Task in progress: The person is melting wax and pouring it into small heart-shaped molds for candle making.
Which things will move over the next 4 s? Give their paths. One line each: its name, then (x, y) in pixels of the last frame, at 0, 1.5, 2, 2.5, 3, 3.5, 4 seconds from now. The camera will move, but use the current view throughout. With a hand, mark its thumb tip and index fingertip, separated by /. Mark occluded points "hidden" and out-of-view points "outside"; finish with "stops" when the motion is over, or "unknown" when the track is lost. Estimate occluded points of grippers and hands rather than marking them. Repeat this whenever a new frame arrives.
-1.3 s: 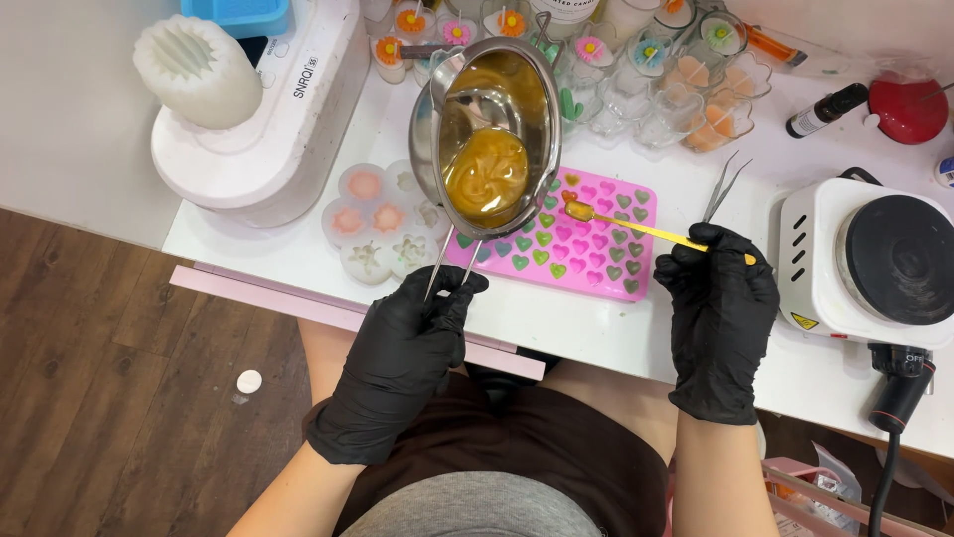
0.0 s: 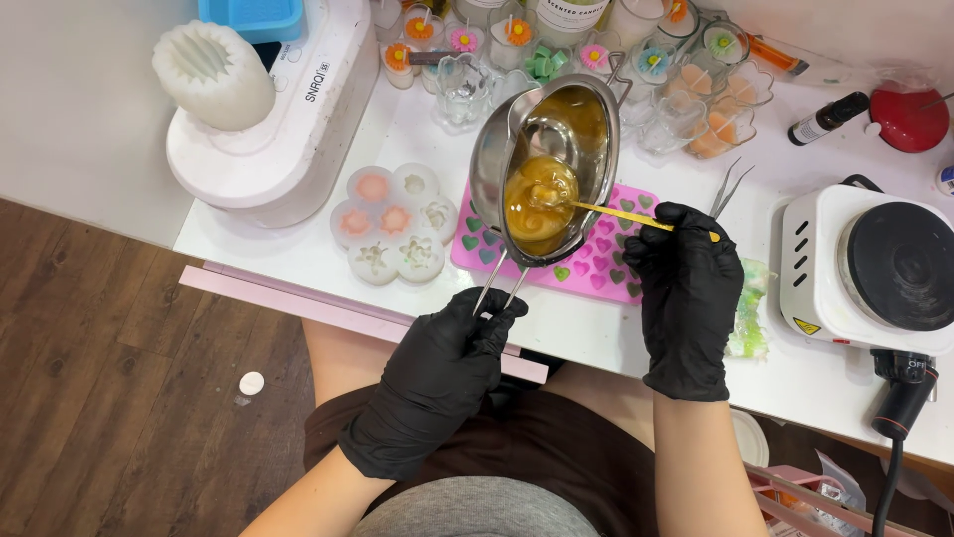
stainless steel melting pot: (546, 169) (494, 150) (510, 160) (529, 167) (489, 147) (492, 148) (502, 154)
long gold spoon: (628, 215) (656, 237) (641, 202) (625, 211) (656, 227) (656, 232) (653, 214)
left hand: (510, 324)/(519, 311) (472, 320)/(486, 291) (484, 316)/(496, 301) (497, 320)/(506, 306) (467, 324)/(483, 291) (470, 322)/(487, 292) (475, 321)/(490, 293)
right hand: (692, 223)/(670, 213) (718, 248)/(709, 239) (710, 216)/(694, 204) (694, 218)/(671, 209) (726, 238)/(703, 229) (721, 242)/(701, 234) (721, 227)/(698, 216)

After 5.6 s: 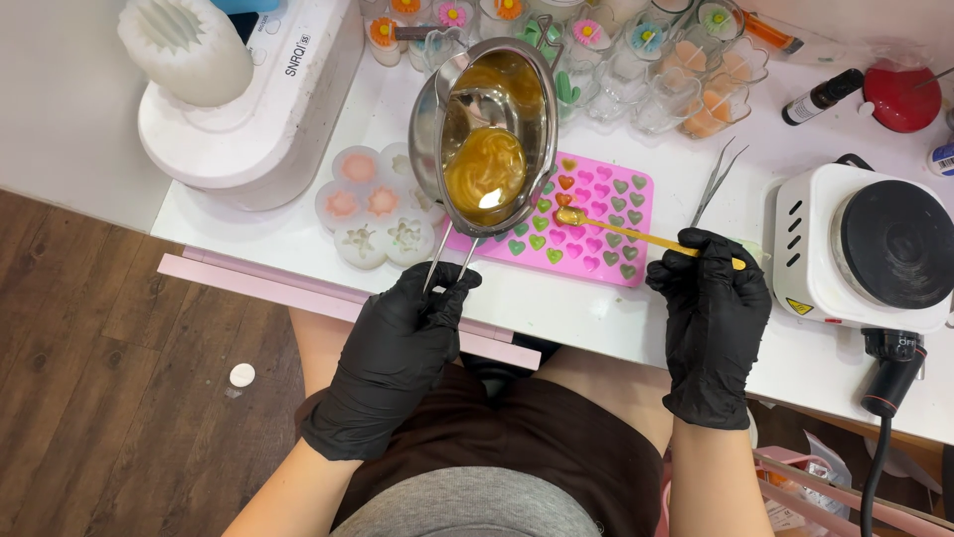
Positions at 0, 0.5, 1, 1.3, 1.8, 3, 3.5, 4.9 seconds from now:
stainless steel melting pot: (483, 137) (490, 138) (541, 160) (540, 160) (495, 135) (530, 155) (509, 143) (534, 147)
long gold spoon: (648, 239) (655, 235) (638, 206) (634, 206) (653, 229) (628, 204) (649, 212) (627, 196)
left hand: (458, 313)/(475, 283) (463, 307)/(478, 284) (500, 320)/(509, 301) (500, 321)/(511, 303) (467, 304)/(479, 282) (491, 315)/(500, 294) (478, 303)/(487, 288) (493, 309)/(505, 288)
right hand: (718, 249)/(696, 239) (722, 246)/(708, 236) (695, 218)/(681, 203) (706, 217)/(681, 207) (724, 243)/(704, 232) (679, 221)/(673, 203) (723, 227)/(700, 217) (685, 204)/(666, 194)

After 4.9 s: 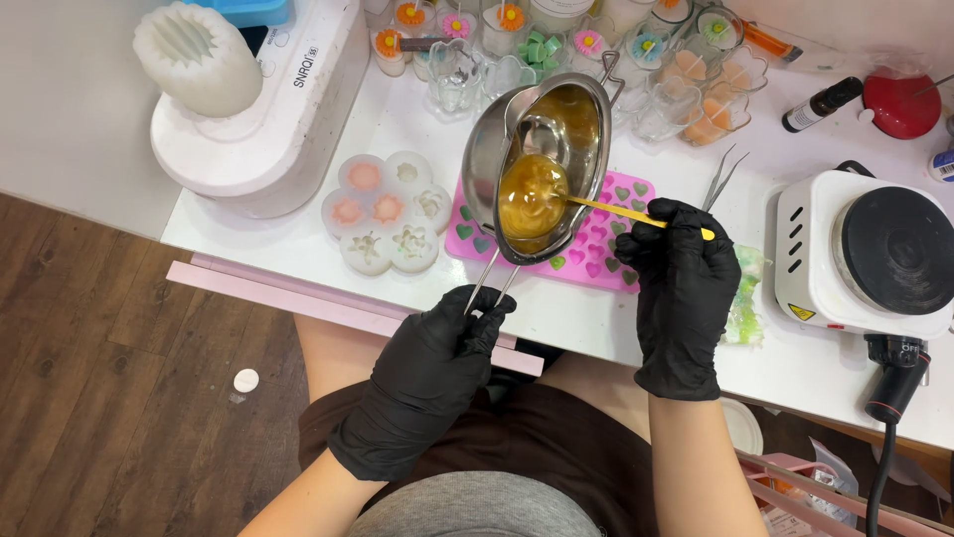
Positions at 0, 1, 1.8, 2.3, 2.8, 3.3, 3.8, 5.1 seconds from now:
stainless steel melting pot: (537, 167) (496, 144) (519, 156) (540, 168) (504, 141) (500, 138) (517, 153) (506, 142)
long gold spoon: (629, 213) (650, 258) (651, 217) (630, 212) (660, 237) (658, 252) (654, 217) (653, 255)
left hand: (496, 327)/(508, 305) (470, 314)/(481, 289) (485, 314)/(492, 296) (501, 323)/(510, 306) (473, 307)/(484, 287) (467, 313)/(478, 287) (480, 317)/(490, 294) (472, 305)/(485, 285)
right hand: (687, 222)/(668, 212) (722, 272)/(703, 261) (724, 234)/(705, 221) (699, 222)/(674, 213) (737, 250)/(713, 239) (725, 266)/(713, 252) (724, 238)/(706, 225) (725, 268)/(707, 257)

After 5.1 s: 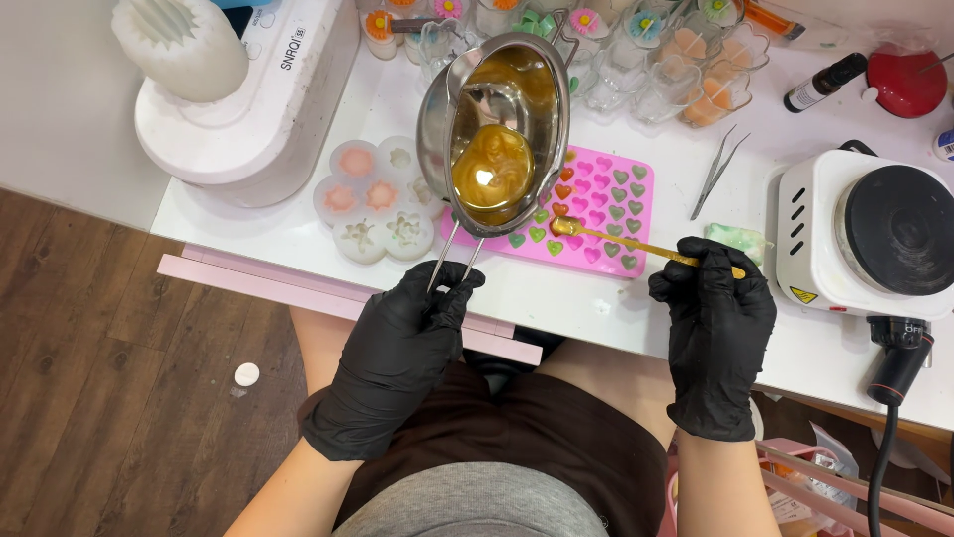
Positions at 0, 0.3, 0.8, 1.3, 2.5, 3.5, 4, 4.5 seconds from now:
stainless steel melting pot: (493, 134) (495, 136) (536, 147) (544, 145) (515, 129) (533, 139) (515, 128) (517, 133)
long gold spoon: (645, 248) (650, 245) (645, 198) (649, 200) (674, 219) (664, 209) (676, 223) (671, 222)
left hand: (462, 302)/(475, 282) (465, 302)/(477, 283) (490, 308)/(499, 290) (494, 313)/(506, 287) (468, 319)/(488, 278) (482, 315)/(498, 281) (471, 320)/(493, 274) (470, 323)/(489, 279)
right hand: (719, 260)/(700, 249) (723, 256)/(703, 244) (712, 210)/(685, 198) (725, 213)/(696, 202) (748, 234)/(729, 223) (740, 220)/(715, 211) (748, 237)/(730, 229) (739, 238)/(730, 226)

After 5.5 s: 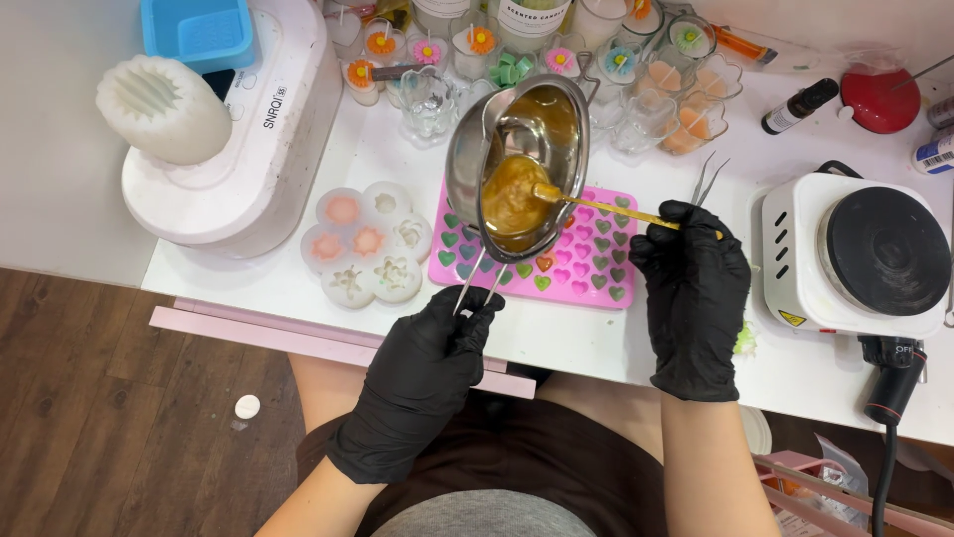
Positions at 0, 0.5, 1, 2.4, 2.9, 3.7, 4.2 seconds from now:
stainless steel melting pot: (517, 167) (497, 154) (498, 156) (502, 159) (492, 153) (495, 160) (508, 167)
long gold spoon: (628, 213) (659, 218) (662, 223) (647, 208) (653, 217) (654, 206) (613, 209)
right hand: (697, 222)/(673, 212) (730, 229)/(707, 220) (730, 237)/(718, 227) (720, 220)/(696, 211) (723, 230)/(701, 222) (725, 224)/(704, 211) (682, 221)/(659, 210)

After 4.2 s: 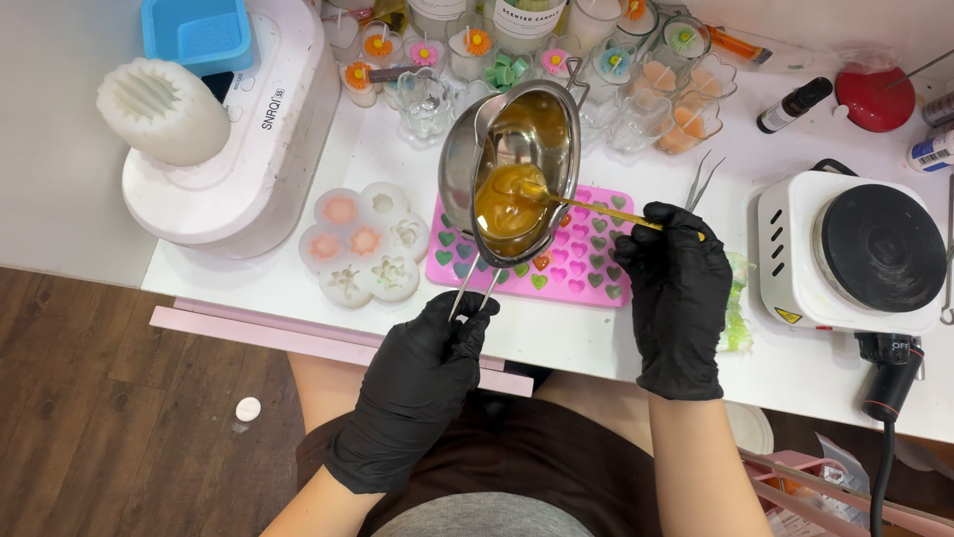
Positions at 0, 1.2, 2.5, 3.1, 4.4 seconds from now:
long gold spoon: (614, 213) (658, 212) (657, 243) (630, 217) (652, 257)
right hand: (683, 225)/(660, 214) (729, 231)/(708, 218) (723, 255)/(709, 246) (699, 226)/(674, 217) (724, 266)/(706, 258)

